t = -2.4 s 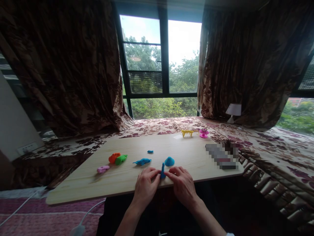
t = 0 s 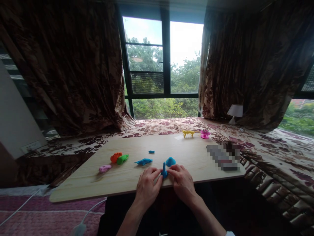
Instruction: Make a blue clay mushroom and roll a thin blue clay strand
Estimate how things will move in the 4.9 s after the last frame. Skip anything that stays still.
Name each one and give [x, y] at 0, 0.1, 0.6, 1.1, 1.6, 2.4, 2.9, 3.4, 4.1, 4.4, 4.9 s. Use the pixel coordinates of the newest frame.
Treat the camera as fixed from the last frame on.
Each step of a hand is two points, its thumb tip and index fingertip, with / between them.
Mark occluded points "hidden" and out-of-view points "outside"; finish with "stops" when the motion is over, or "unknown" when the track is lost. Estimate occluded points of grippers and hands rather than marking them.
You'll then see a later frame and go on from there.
left hand: [161, 176]/[164, 170] [162, 176]/[164, 171] [165, 173]/[167, 172] [165, 173]/[167, 172] [166, 173]/[166, 171] [164, 172]/[163, 170] [162, 174]/[164, 171] [162, 174]/[164, 171] [163, 169]/[165, 174] [163, 173]/[164, 171] [160, 174]/[163, 173]

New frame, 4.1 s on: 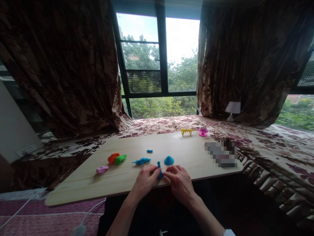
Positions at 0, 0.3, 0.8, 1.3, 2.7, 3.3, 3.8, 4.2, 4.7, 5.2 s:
left hand: [161, 168]/[163, 173] [161, 172]/[162, 170] [158, 173]/[161, 172] [158, 174]/[161, 172] [158, 178]/[160, 171] [157, 175]/[159, 169] [161, 173]/[163, 173] [154, 177]/[155, 168] stops
right hand: [171, 178]/[161, 172] [173, 177]/[164, 170] [171, 176]/[161, 172] [172, 176]/[161, 170] [173, 180]/[162, 174] [165, 165]/[160, 160] [157, 165]/[158, 167] [156, 165]/[156, 170] [166, 151]/[163, 149] [164, 155]/[163, 153]

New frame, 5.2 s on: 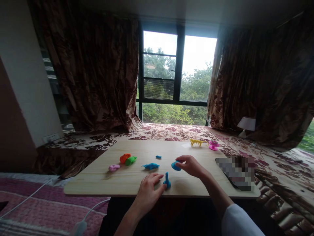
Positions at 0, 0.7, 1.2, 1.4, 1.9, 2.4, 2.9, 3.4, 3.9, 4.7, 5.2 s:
blue clay mushroom stem: [167, 182] [167, 184] [167, 184] [167, 184] [167, 184] [167, 184] [172, 174] [177, 174] stops
blue clay mushroom cap: [176, 166] [165, 174] [166, 176] [166, 176] [166, 176] [167, 176] [172, 167] [177, 166] stops
left hand: [165, 183]/[166, 174] [166, 181]/[169, 180] [165, 184]/[166, 181] [162, 185]/[162, 177] [159, 187]/[160, 178] [163, 189]/[165, 184] [162, 189]/[165, 182] [164, 179]/[165, 174] [178, 186]/[180, 174] [179, 186]/[181, 175] [179, 186]/[182, 176]
right hand: [176, 163]/[175, 161] [166, 172]/[162, 170] [166, 172]/[162, 170] [170, 163]/[166, 162] [167, 175]/[163, 164] [170, 187]/[170, 180] [173, 178]/[171, 175] [188, 163]/[183, 160] [175, 163]/[174, 160] [180, 163]/[176, 158] [176, 164]/[176, 163]

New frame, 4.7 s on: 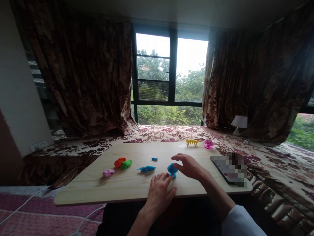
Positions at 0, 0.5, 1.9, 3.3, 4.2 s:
blue clay mushroom stem: [173, 176] [173, 176] [180, 167] stops
blue clay mushroom cap: [172, 168] [172, 168] [180, 161] stops
small blue clay piece: [155, 159] [155, 159] [155, 159] [163, 185] [166, 172]
left hand: [174, 188]/[177, 177] [174, 188]/[177, 177] [148, 162]/[147, 158] [163, 182]/[166, 190] [151, 157]/[150, 153]
right hand: [175, 165]/[171, 160] [171, 166]/[171, 164] [182, 166]/[183, 163] [165, 184]/[162, 184] [168, 168]/[166, 167]

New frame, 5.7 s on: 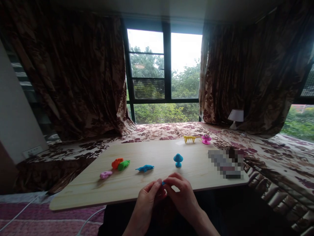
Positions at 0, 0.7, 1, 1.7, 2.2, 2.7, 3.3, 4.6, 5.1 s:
small blue clay piece: [163, 184] hidden hidden [164, 184] hidden hidden [171, 179] hidden hidden
left hand: [162, 181]/[165, 183] [164, 184]/[166, 183] [164, 185]/[165, 183] [164, 183]/[165, 182] [163, 183]/[167, 181] [163, 183]/[166, 183] [145, 160]/[145, 158] [165, 177]/[169, 175] [160, 178]/[164, 173]
right hand: [168, 186]/[163, 185] [167, 186]/[162, 187] [168, 186]/[164, 187] [168, 187]/[163, 182] [167, 186]/[162, 185] [167, 187]/[162, 186] [171, 178]/[170, 178] [167, 179]/[164, 177] [165, 187]/[156, 177]

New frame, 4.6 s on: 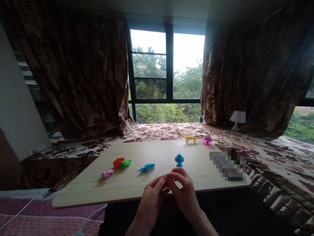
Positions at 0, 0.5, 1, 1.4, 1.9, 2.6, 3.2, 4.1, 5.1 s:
left hand: [166, 178]/[170, 176] [161, 178]/[165, 173] [155, 175]/[165, 170] [153, 174]/[164, 170] [164, 179]/[163, 172] [160, 178]/[166, 173] [164, 180]/[164, 174] [159, 178]/[167, 174] [157, 175]/[168, 169]
right hand: [168, 179]/[165, 177] [166, 188]/[158, 177] [166, 186]/[158, 174] [166, 186]/[159, 174] [170, 183]/[162, 172] [168, 184]/[161, 173] [168, 183]/[161, 173] [168, 184]/[162, 174] [165, 188]/[160, 173]

